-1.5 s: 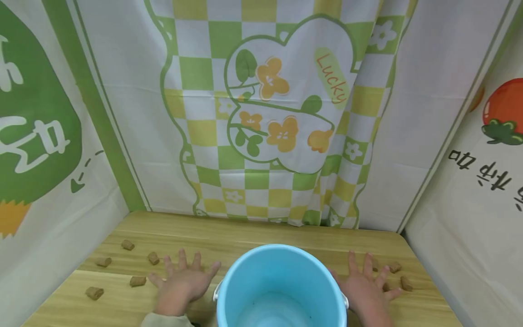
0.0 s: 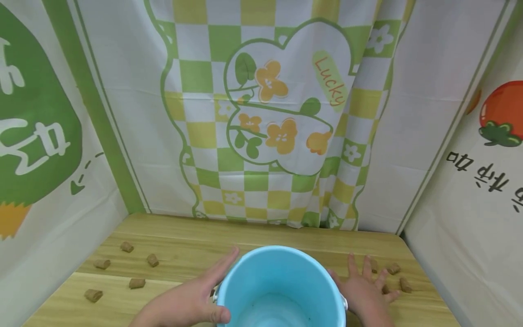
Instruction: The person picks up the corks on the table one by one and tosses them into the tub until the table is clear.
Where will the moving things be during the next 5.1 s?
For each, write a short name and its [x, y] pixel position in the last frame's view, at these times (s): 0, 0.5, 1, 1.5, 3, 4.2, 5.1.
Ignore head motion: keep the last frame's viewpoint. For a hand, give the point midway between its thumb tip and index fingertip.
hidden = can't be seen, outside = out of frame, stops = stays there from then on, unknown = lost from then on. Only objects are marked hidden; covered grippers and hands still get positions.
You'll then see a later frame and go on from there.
light blue plastic bucket: [281, 292] [281, 292] [280, 292] [270, 291] [268, 289] stops
left hand: [229, 273] [231, 280] [230, 280] [221, 279] [219, 276] stops
right hand: [330, 258] [330, 258] [336, 253] [345, 246] [412, 256] [396, 277] [394, 280]

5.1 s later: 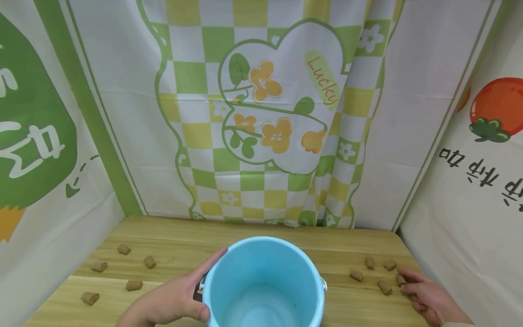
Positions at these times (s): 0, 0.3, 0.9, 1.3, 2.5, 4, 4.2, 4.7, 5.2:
small brown cork: [400, 280] [401, 280] [402, 278] [402, 277] [408, 274] [362, 233] [351, 238] [322, 256] [309, 263]
right hand: [390, 276] [390, 272] [390, 269] [392, 269] [404, 267] [356, 227] [345, 232] [316, 246] [302, 258]

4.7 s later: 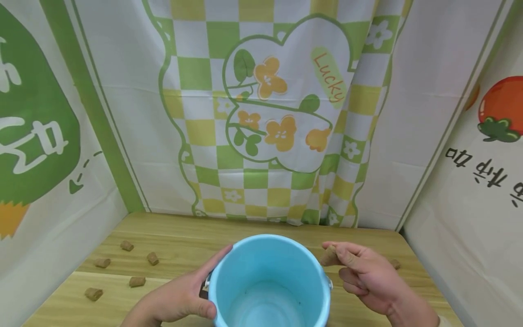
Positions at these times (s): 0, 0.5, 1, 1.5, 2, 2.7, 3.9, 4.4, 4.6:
small brown cork: [328, 256] [315, 264] [311, 265] [308, 267] [303, 267] [299, 268] hidden hidden hidden
right hand: [321, 246] [307, 257] [301, 257] [299, 260] [295, 261] [292, 262] [311, 245] [349, 236] [369, 240]

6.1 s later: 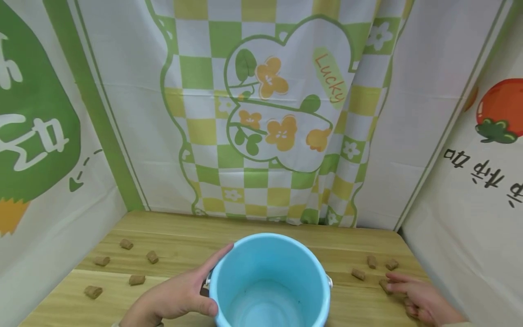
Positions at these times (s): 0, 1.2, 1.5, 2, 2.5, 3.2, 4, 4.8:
small brown cork: [385, 286] [386, 281] [388, 280] [388, 280] [388, 280] [389, 281] [388, 277] [371, 240]
right hand: [377, 279] [376, 275] [378, 275] [380, 275] [380, 275] [380, 275] [378, 270] [364, 233]

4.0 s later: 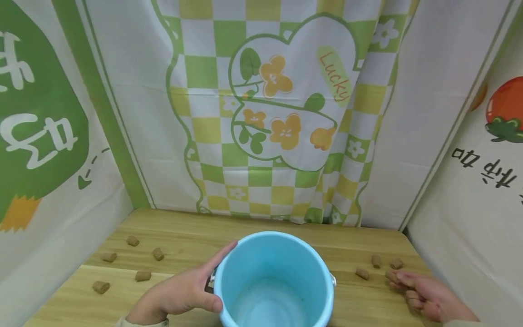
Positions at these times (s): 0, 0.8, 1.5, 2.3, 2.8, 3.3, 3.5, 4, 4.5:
small brown cork: [392, 276] [375, 239] [333, 223] [290, 243] [280, 245] [269, 277] [269, 277] [269, 277] hidden
right hand: [382, 269] [368, 232] [326, 217] [283, 236] [273, 239] [266, 232] [268, 230] [284, 222] [338, 205]

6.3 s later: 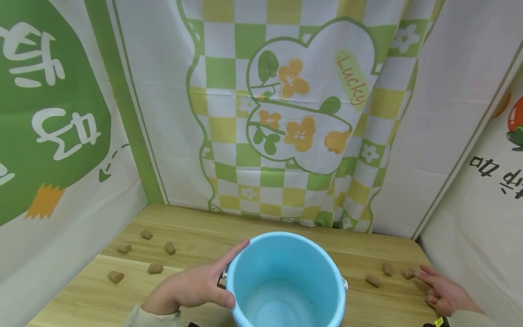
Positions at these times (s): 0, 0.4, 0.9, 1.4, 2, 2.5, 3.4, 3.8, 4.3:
small brown cork: [408, 273] [408, 273] [408, 273] [406, 273] [410, 271] [416, 270] [399, 236] [377, 225] [356, 224]
right hand: [410, 265] [406, 264] [402, 265] [395, 265] [398, 263] [400, 263] [387, 229] [366, 221] [345, 220]

